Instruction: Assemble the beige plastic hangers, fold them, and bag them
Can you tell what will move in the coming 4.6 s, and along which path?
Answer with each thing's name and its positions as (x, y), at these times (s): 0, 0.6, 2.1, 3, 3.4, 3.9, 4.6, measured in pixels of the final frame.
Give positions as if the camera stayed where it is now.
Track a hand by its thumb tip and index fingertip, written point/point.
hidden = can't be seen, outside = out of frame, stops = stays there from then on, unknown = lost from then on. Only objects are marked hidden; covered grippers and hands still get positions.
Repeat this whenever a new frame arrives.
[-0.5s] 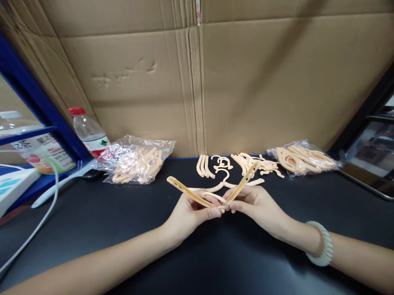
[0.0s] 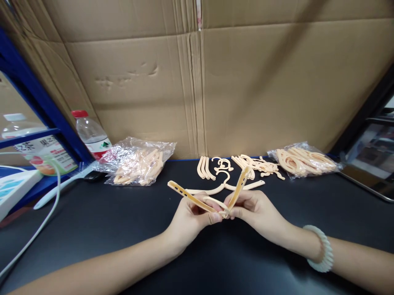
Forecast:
beige folding hanger: (224, 211) (222, 205) (225, 188) stops
left hand: (228, 217)/(223, 216) (227, 206)/(220, 204) unknown
right hand: (225, 212)/(224, 210) (226, 206)/(226, 202) (252, 188)/(247, 185) (251, 189)/(242, 183) (252, 180)/(247, 181) (236, 164)/(238, 170) (232, 163)/(234, 158)

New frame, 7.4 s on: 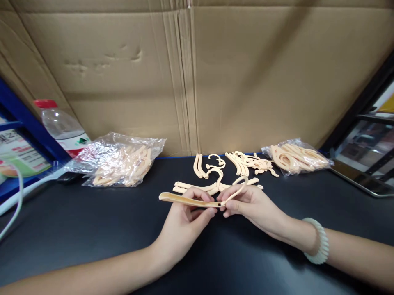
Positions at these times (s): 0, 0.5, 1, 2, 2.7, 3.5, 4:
beige hanger arm: (190, 202) (192, 209) (195, 212) (191, 201) (197, 200) (192, 199) (188, 200)
beige hanger hook: (237, 188) (234, 191) (233, 191) (234, 193) (222, 194) (216, 192) (211, 194)
left hand: (219, 207)/(210, 207) (219, 212)/(212, 212) (221, 215)/(214, 216) (223, 215)/(209, 212) (227, 219)/(218, 216) (225, 215)/(221, 215) (224, 214)/(218, 212)
right hand: (224, 206)/(223, 203) (225, 211)/(226, 209) (224, 214)/(225, 210) (223, 215)/(225, 213) (224, 205)/(224, 204) (239, 166)/(234, 170) (243, 167)/(240, 164)

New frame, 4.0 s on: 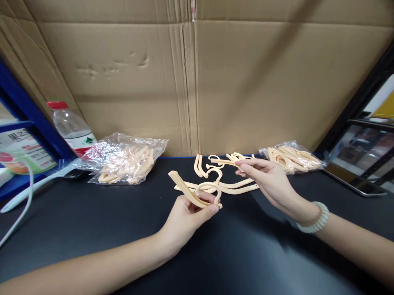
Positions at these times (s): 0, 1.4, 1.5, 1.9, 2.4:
beige hanger hook: (211, 189) (209, 201) (209, 201) (209, 202) (210, 188)
beige hanger arm: (233, 164) (238, 191) (239, 192) (233, 193) (235, 185)
left hand: (222, 207)/(217, 206) (224, 215)/(221, 215) (223, 215)/(220, 215) (222, 212)/(218, 211) (221, 208)/(215, 209)
right hand: (241, 166)/(238, 163) (225, 210)/(226, 209) (224, 210)/(227, 210) (222, 212)/(224, 209) (220, 209)/(225, 203)

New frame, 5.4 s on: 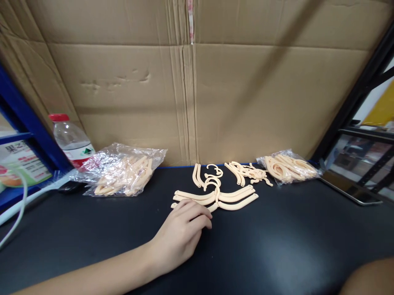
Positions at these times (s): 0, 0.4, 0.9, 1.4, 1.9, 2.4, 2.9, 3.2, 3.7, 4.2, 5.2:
beige hanger arm: (195, 176) (195, 176) (195, 176) (195, 176) (195, 176) (195, 176) (195, 176) (195, 176) (193, 173) (194, 165) (196, 213)
beige hanger hook: (218, 171) (218, 171) (218, 171) (218, 171) (218, 171) (218, 171) (218, 171) (219, 171) (220, 170) (236, 158) (232, 206)
left hand: (198, 223)/(212, 231) (200, 226)/(213, 234) (205, 231)/(217, 232) (206, 229)/(218, 230) (207, 230)/(217, 228) (208, 231)/(217, 228) (191, 180)/(193, 175) (197, 171)/(194, 167) (198, 170)/(196, 165) (199, 168)/(198, 171) (219, 226)/(210, 220)

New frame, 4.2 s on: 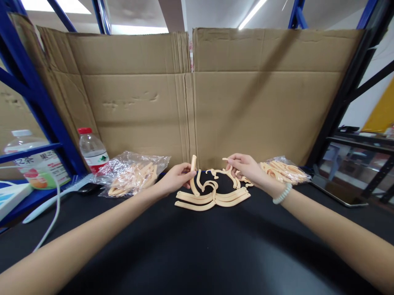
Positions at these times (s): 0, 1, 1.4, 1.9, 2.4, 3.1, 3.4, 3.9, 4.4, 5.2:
beige hanger arm: (193, 168) (193, 206) (197, 208) (193, 204) (190, 207) (190, 210) (190, 213) (190, 206) (192, 203) (192, 197)
beige hanger hook: (228, 162) (221, 200) (219, 201) (221, 205) (218, 193) (217, 195) (217, 197) (219, 197) (216, 198) (212, 195)
left hand: (197, 171)/(196, 174) (212, 218)/(206, 214) (216, 221)/(213, 219) (213, 215)/(207, 213) (211, 218)/(206, 216) (211, 217)/(207, 219) (212, 220)/(208, 222) (213, 217)/(207, 220) (213, 216)/(203, 210) (214, 216)/(211, 214)
right hand: (226, 159)/(227, 164) (225, 199)/(217, 184) (218, 208)/(214, 198) (213, 215)/(211, 213) (215, 211)/(216, 213) (215, 215)/(216, 216) (215, 218)/(216, 216) (214, 216)/(216, 216) (213, 211)/(214, 216) (236, 181)/(234, 182)

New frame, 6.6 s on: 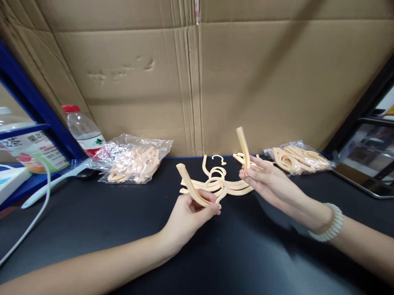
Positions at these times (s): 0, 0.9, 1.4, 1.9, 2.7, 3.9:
beige hanger arm: (192, 191) (193, 201) (189, 194) (191, 190) (206, 203) (206, 197)
beige hanger hook: (219, 188) (213, 207) (213, 191) (208, 180) (219, 180) (227, 179)
beige hanger arm: (245, 151) (233, 188) (229, 186) (255, 174) (254, 192) (251, 198)
left hand: (223, 206)/(217, 204) (225, 215)/(222, 213) (223, 204)/(218, 204) (212, 190)/(203, 191) (201, 202)/(207, 203) (200, 195)/(202, 194)
right hand: (245, 170)/(245, 160) (224, 212)/(223, 208) (220, 209)/(223, 207) (248, 182)/(251, 176) (257, 195)/(260, 188) (261, 161)/(263, 180)

